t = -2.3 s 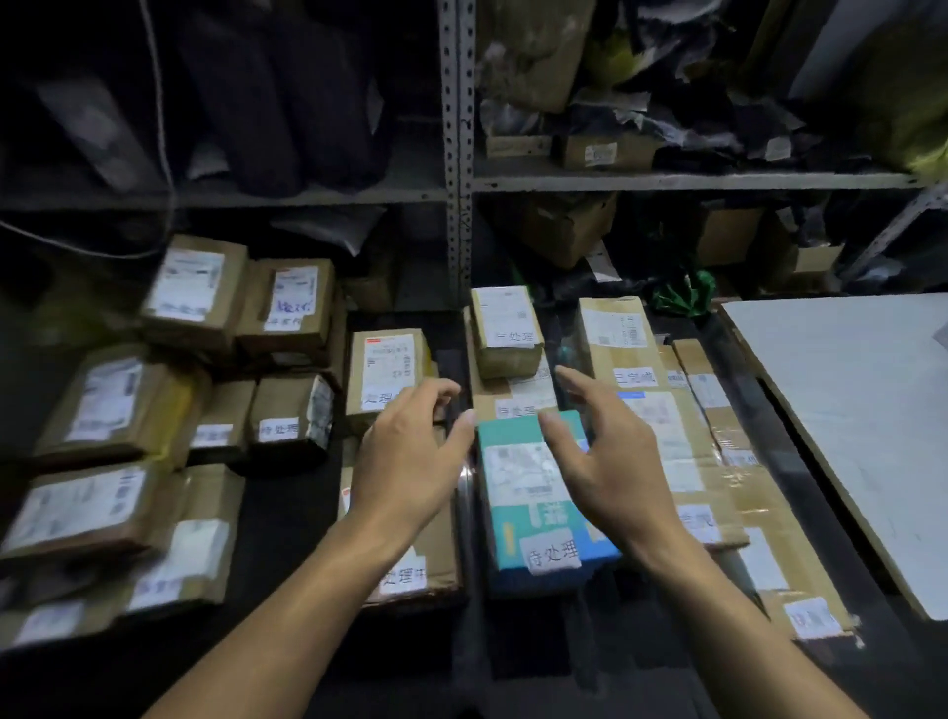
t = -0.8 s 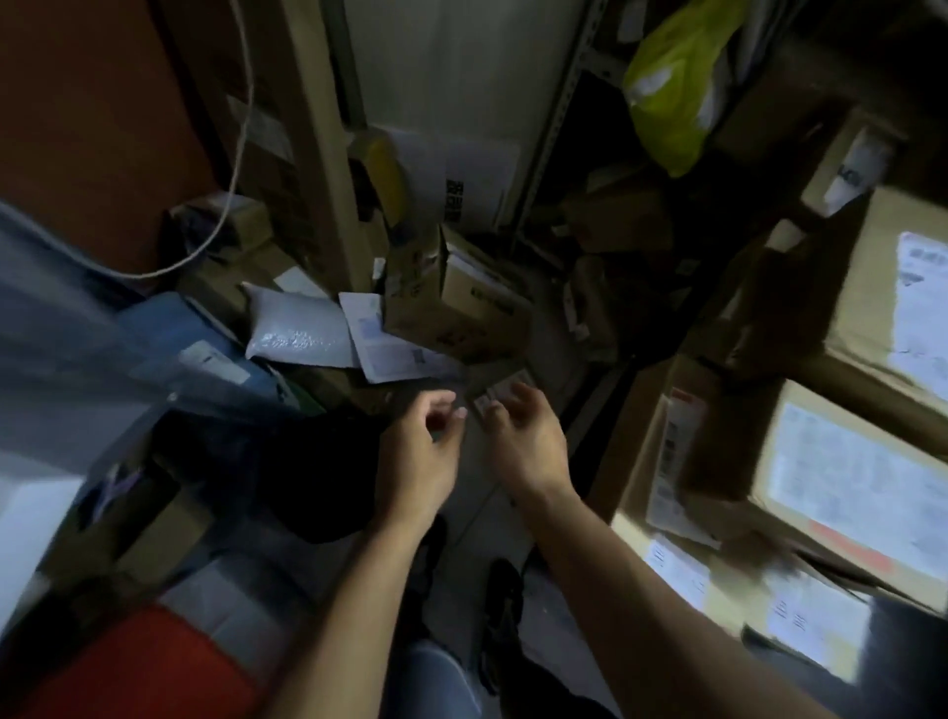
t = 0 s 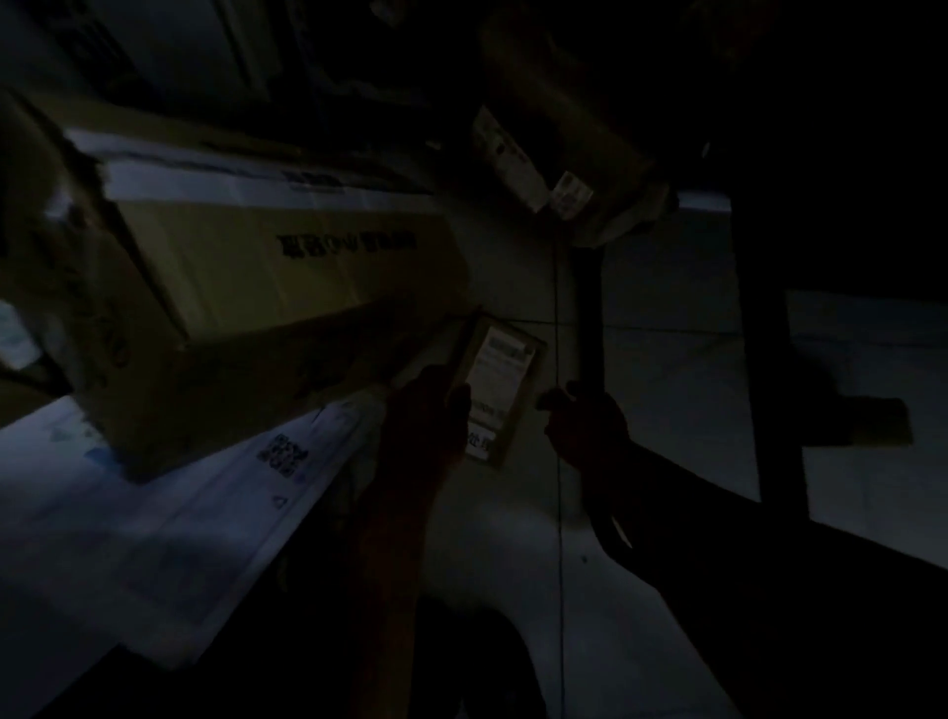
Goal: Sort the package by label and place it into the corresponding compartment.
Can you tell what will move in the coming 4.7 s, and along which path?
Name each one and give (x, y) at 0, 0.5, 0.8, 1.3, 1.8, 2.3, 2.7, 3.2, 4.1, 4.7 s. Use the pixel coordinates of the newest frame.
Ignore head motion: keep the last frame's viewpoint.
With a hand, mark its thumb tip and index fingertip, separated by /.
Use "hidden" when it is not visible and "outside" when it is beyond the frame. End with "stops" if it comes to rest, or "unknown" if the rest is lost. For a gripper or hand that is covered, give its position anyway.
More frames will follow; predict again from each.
flat cardboard box labeled 待处理 and 20元: (496, 388) (509, 386) (516, 385) (540, 364) hidden hidden hidden hidden hidden hidden

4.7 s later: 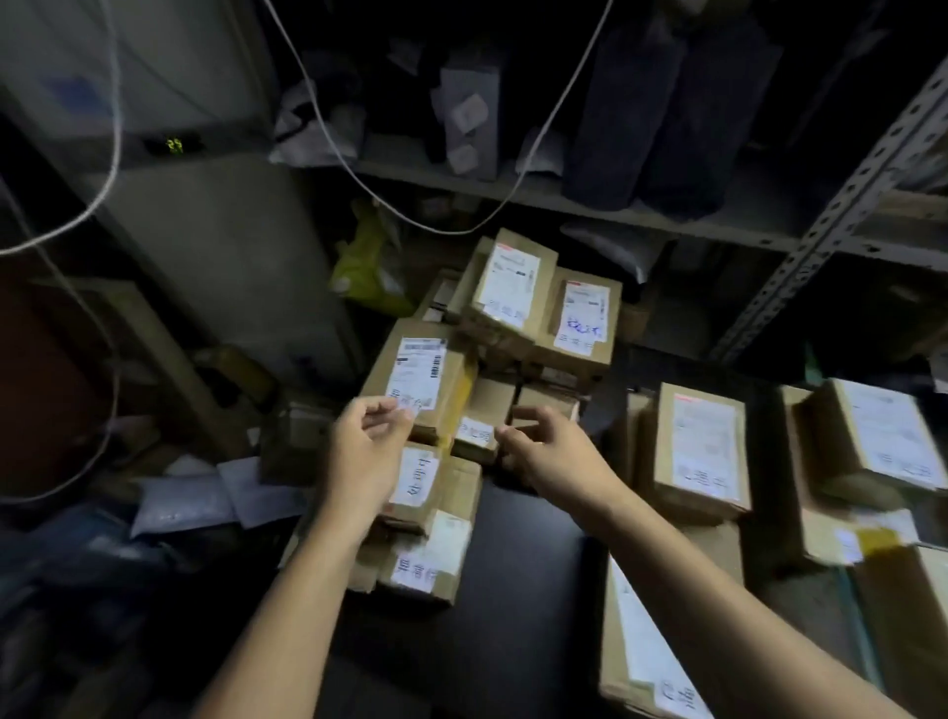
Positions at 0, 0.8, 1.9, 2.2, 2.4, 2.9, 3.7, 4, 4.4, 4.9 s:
cardboard box with red-striped label 处理中: (413, 482) (392, 491) (745, 503) (760, 410) (737, 420) stops
small cardboard box labeled 待处理: (510, 289) (510, 289) (510, 289) (510, 289) (510, 289) (510, 289) (512, 288) (513, 288) (530, 278) (697, 305)
left hand: (406, 412)/(400, 403) (349, 488)/(348, 476) (705, 531)/(689, 493) (728, 411)/(702, 395) (718, 423)/(688, 411) (699, 413)/(674, 395) (476, 297)/(460, 284) (486, 291)/(476, 279) (499, 287)/(495, 276) (666, 322)/(661, 311)
right hand: (495, 421)/(507, 407) (431, 485)/(435, 484) (786, 561)/(770, 586) (813, 439)/(798, 466) (783, 446)/(781, 472) (820, 443)/(813, 459) (544, 305)/(563, 308) (526, 297)/(525, 307) (557, 297)/(558, 293) (757, 336)/(755, 338)

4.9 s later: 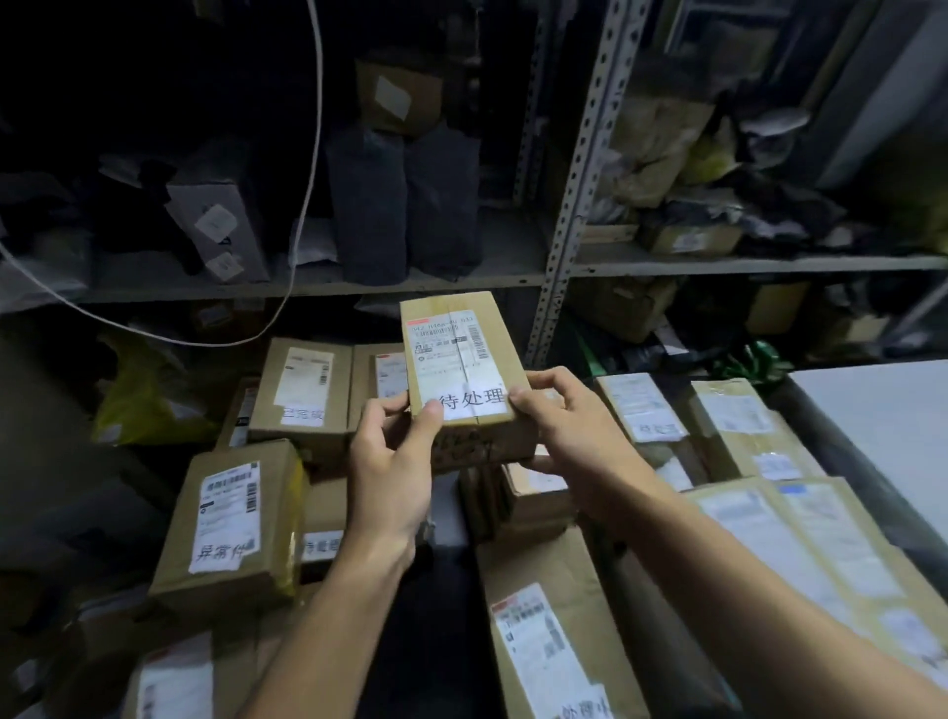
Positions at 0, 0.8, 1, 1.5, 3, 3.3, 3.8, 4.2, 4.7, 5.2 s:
small cardboard box labeled 待处理: (464, 371) (756, 369) (758, 381) (818, 511) (781, 505) stops
yellow-taped cardboard box labeled 异常件: (230, 522) (230, 522) (230, 522) (230, 522) (230, 522) (230, 522) (248, 521) (236, 509) (436, 312) outside
left hand: (436, 401)/(428, 394) (767, 382)/(732, 380) (775, 398)/(745, 398) (880, 577)/(834, 553) (332, 514)/(274, 514) (142, 523)/(91, 535) (178, 550)/(182, 550) (154, 555)/(163, 557) (415, 364)/(389, 387) outside/(894, 347)
right hand: (509, 388)/(510, 390) (837, 382)/(821, 385) (838, 398)/(823, 399) (930, 554)/(910, 532) (403, 477)/(407, 423) (268, 496)/(292, 466) (237, 543)/(254, 535) (239, 540)/(247, 532) (492, 332)/(490, 372) outside

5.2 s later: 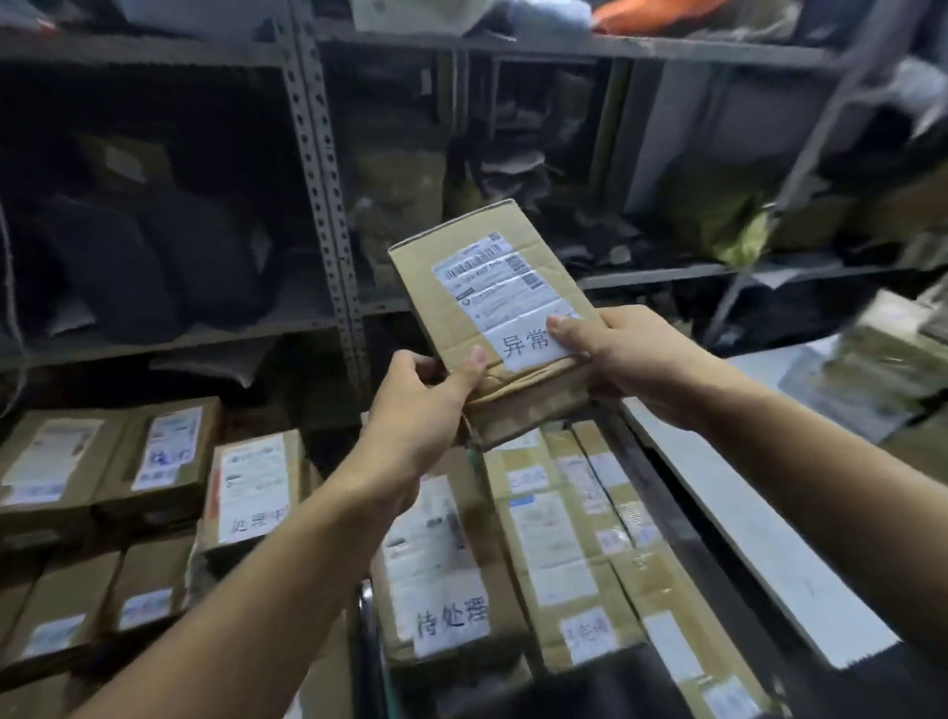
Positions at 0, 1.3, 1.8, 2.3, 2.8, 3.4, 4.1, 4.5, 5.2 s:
yellow-taped cardboard box labeled 异常件: (501, 314) (592, 443) (610, 436) (613, 468) stops
left hand: (482, 342)/(454, 363) (586, 368)/(585, 387) (574, 348)/(576, 376) (385, 336)/(369, 333) outside outside outside outside outside
right hand: (545, 317)/(543, 354) (629, 445)/(630, 452) (626, 404)/(634, 392) (426, 344)/(432, 295) outside/(8, 415) outside outside outside outside/(41, 618)

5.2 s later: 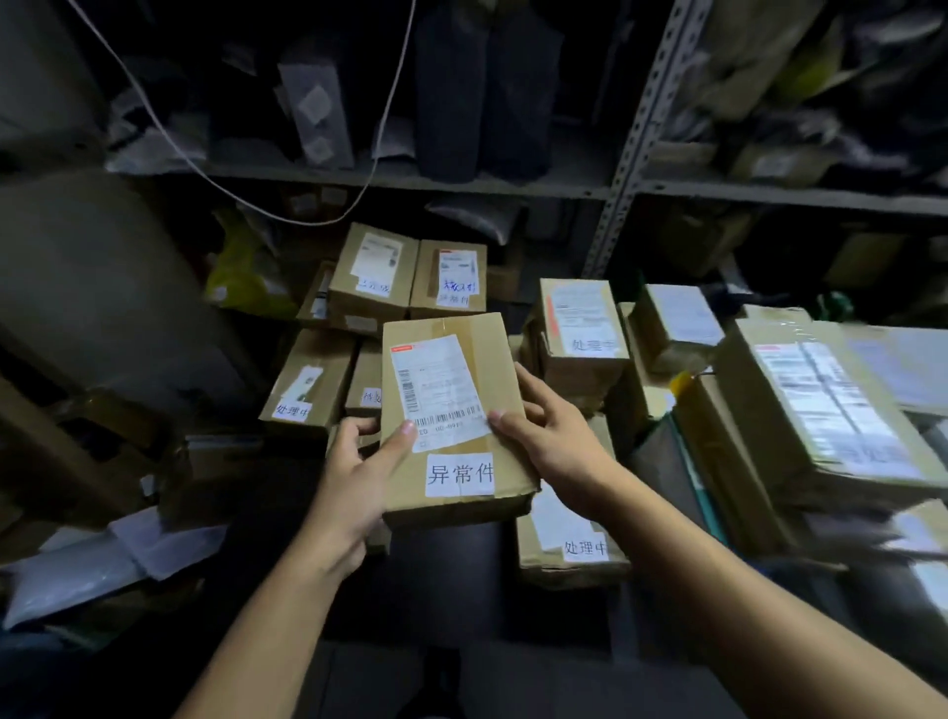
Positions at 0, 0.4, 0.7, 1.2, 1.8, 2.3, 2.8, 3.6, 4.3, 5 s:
wide cardboard box labeled 异常件: (452, 415) (569, 295) (812, 207) outside outside (942, 346) (934, 349) (905, 351) stops
left hand: (415, 423)/(398, 422) (524, 288)/(497, 298) (760, 191)/(710, 211) outside outside/(945, 308) (937, 338)/(891, 326) (913, 359)/(885, 329) outside (532, 168)/(528, 155) (338, 320)/(332, 314)
right hand: (492, 414)/(502, 357) (618, 284)/(620, 229) (882, 193)/(873, 148) outside outside outside outside outside (558, 156)/(550, 127) (387, 299)/(391, 289)

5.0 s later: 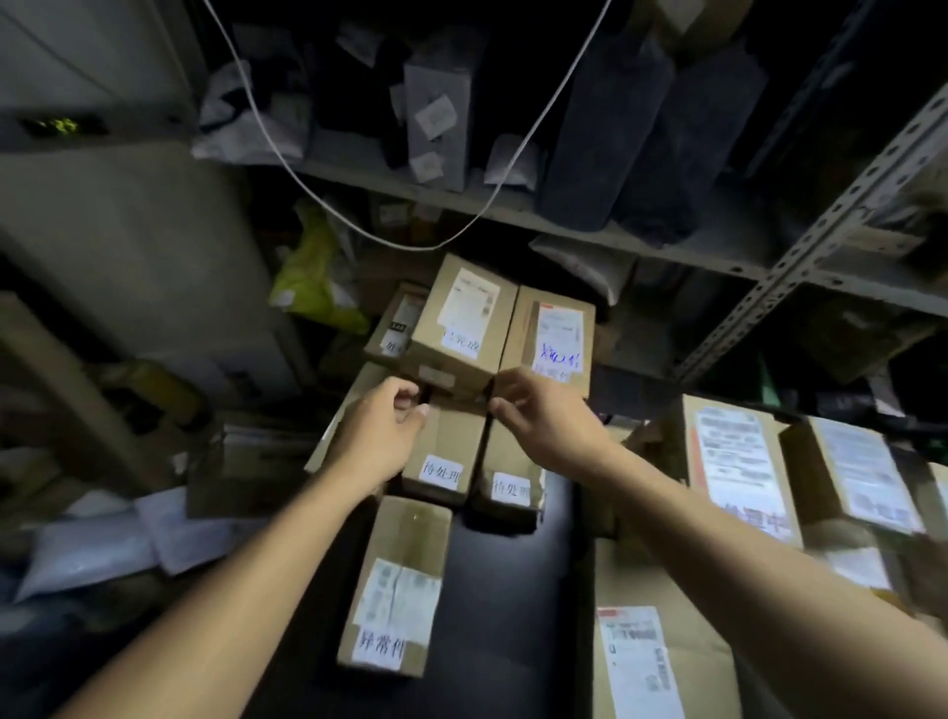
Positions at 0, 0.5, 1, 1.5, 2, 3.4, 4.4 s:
narrow taped cardboard box labeled 异常件: (396, 586) (397, 583) (409, 576) (497, 576) outside outside outside
left hand: (423, 405)/(416, 391) (383, 535)/(364, 515) (398, 536)/(391, 510) (475, 520)/(464, 501) (604, 668)/(590, 638) outside outside
right hand: (492, 399)/(495, 378) (438, 540)/(443, 535) (445, 541)/(453, 524) (533, 530)/(539, 492) (688, 687)/(678, 618) outside outside

